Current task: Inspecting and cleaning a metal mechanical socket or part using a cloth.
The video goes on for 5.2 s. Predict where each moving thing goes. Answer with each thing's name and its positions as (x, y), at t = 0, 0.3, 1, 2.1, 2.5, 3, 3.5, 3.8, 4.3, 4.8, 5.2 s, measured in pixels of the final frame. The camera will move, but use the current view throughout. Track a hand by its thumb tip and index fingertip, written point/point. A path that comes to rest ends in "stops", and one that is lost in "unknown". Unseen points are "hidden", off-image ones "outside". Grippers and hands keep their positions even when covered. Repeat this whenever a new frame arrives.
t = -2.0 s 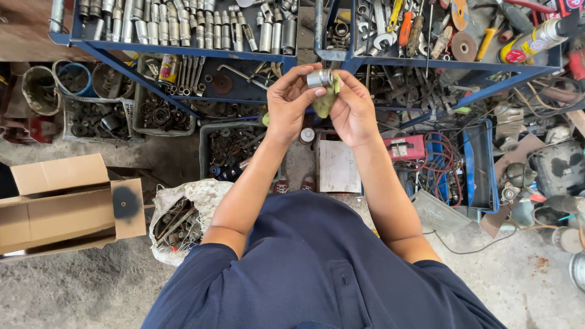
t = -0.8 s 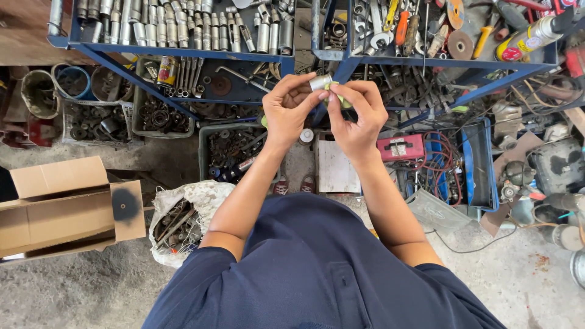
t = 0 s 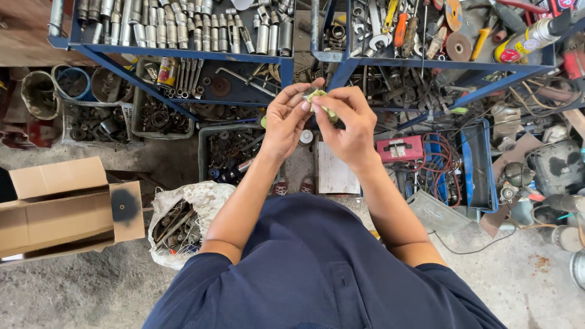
wide chrome socket: (311, 97) (311, 95) (318, 84) stops
small yellow-green cloth: (324, 105) (325, 102) (331, 93) (334, 92) (336, 91) (334, 94) (337, 95) stops
left hand: (307, 103)/(307, 85) (304, 98)/(310, 80) (316, 91)/(316, 71) (312, 92)/(322, 80) (313, 90)/(320, 77) (309, 89)/(322, 77) stops
right hand: (318, 105)/(318, 98) (317, 102)/(318, 95) (329, 87)/(330, 78) (328, 87)/(332, 82) (334, 83)/(335, 78) (327, 89)/(330, 84) (332, 86)/(335, 82) stops

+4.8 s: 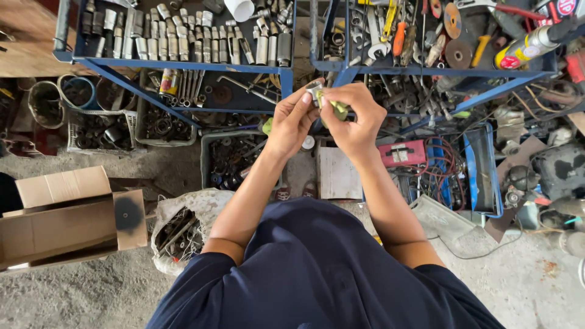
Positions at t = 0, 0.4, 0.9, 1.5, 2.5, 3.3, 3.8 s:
small yellow-green cloth: (334, 105) (332, 104) (334, 103) (333, 111) (339, 103) (326, 100) (312, 101)
right hand: (325, 99)/(330, 95) (324, 97)/(328, 93) (326, 96)/(332, 92) (324, 103)/(330, 100) (332, 95)/(335, 91) (326, 108)/(326, 101) (320, 114)/(313, 106)

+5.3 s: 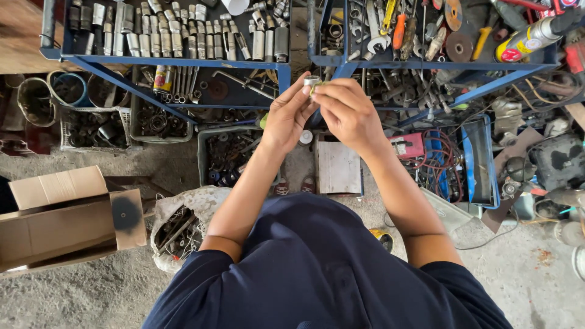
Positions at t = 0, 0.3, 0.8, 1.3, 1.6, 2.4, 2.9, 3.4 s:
wide chrome socket: (312, 84) (308, 81) (296, 75) (251, 5) outside (247, 10) hidden hidden
small yellow-green cloth: (314, 90) (312, 86) (310, 88) (315, 96) (312, 98) (310, 98) (305, 103) (305, 101)
left hand: (303, 90)/(307, 73) (298, 87)/(301, 71) (288, 76)/(290, 63) (255, 5)/(246, 3) (251, 0)/outside (250, 19)/outside (250, 27)/(253, 17) (248, 29)/(254, 25)
right hand: (319, 101)/(315, 94) (319, 96)/(313, 89) (316, 97)/(313, 90) (317, 100)/(315, 92) (315, 104)/(313, 96) (314, 104)/(310, 95) (308, 108)/(304, 99) (305, 102)/(302, 96)

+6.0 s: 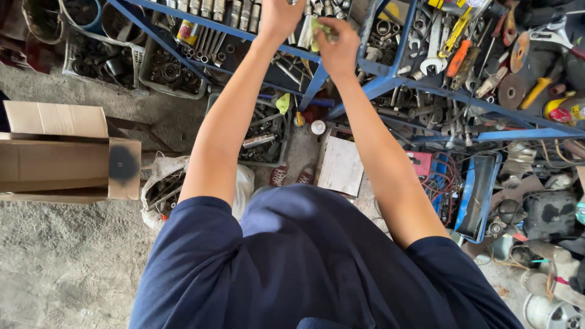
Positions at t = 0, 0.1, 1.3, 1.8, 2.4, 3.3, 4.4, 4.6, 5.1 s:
small yellow-green cloth: (319, 32) (326, 27) (354, 184) (355, 155) (358, 143) (350, 147) (361, 145) (359, 154) (365, 143)
slim chrome socket: hidden (298, 3) (347, 179) (347, 140) (350, 142) (345, 132) (352, 143) stops
right hand: (318, 29)/(319, 19) (325, 23)/(330, 12) (361, 191)/(360, 188) (357, 166)/(356, 162) (365, 155)/(362, 146) (357, 160)/(348, 153) (362, 157)/(365, 149) (356, 164)/(357, 160) (361, 156)/(358, 154)

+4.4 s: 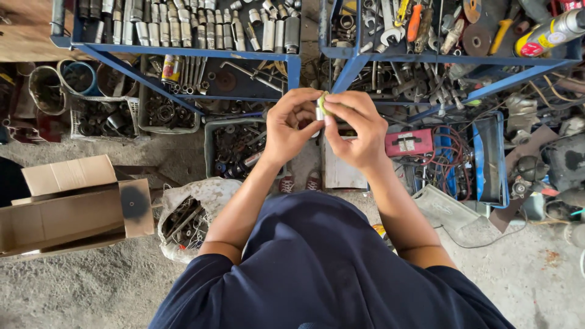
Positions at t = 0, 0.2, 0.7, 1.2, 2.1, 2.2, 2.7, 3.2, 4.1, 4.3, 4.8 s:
right hand: (329, 115)/(327, 104) (324, 122)/(322, 116) (327, 114)/(321, 110) (326, 109)/(322, 105) (328, 111)/(326, 108) (331, 113)/(328, 111) (336, 116)/(331, 112) (325, 119)/(319, 118) (325, 124)/(321, 123) (331, 106)/(326, 101) (332, 103)/(327, 102)

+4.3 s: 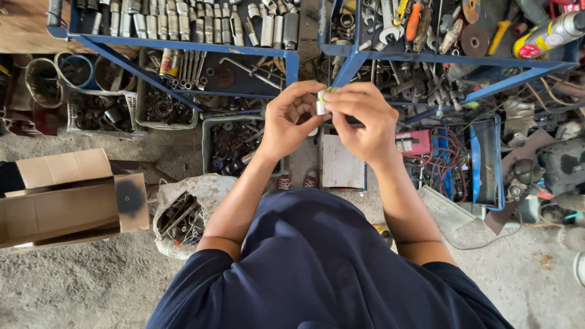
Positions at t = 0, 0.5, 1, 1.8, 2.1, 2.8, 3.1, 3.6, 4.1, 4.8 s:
small yellow-green cloth: (327, 93) (323, 95) (327, 106) (331, 98) (327, 99) (328, 107) (334, 97) (333, 103) (331, 105) (326, 108)
right hand: (333, 104)/(328, 99) (334, 102)/(330, 99) (330, 116)/(326, 115) (334, 110)/(331, 108) (331, 110)/(324, 109) (330, 123)/(326, 121) (334, 110)/(329, 108) (340, 112)/(335, 109) (337, 114)/(333, 111) (330, 120)/(327, 120)

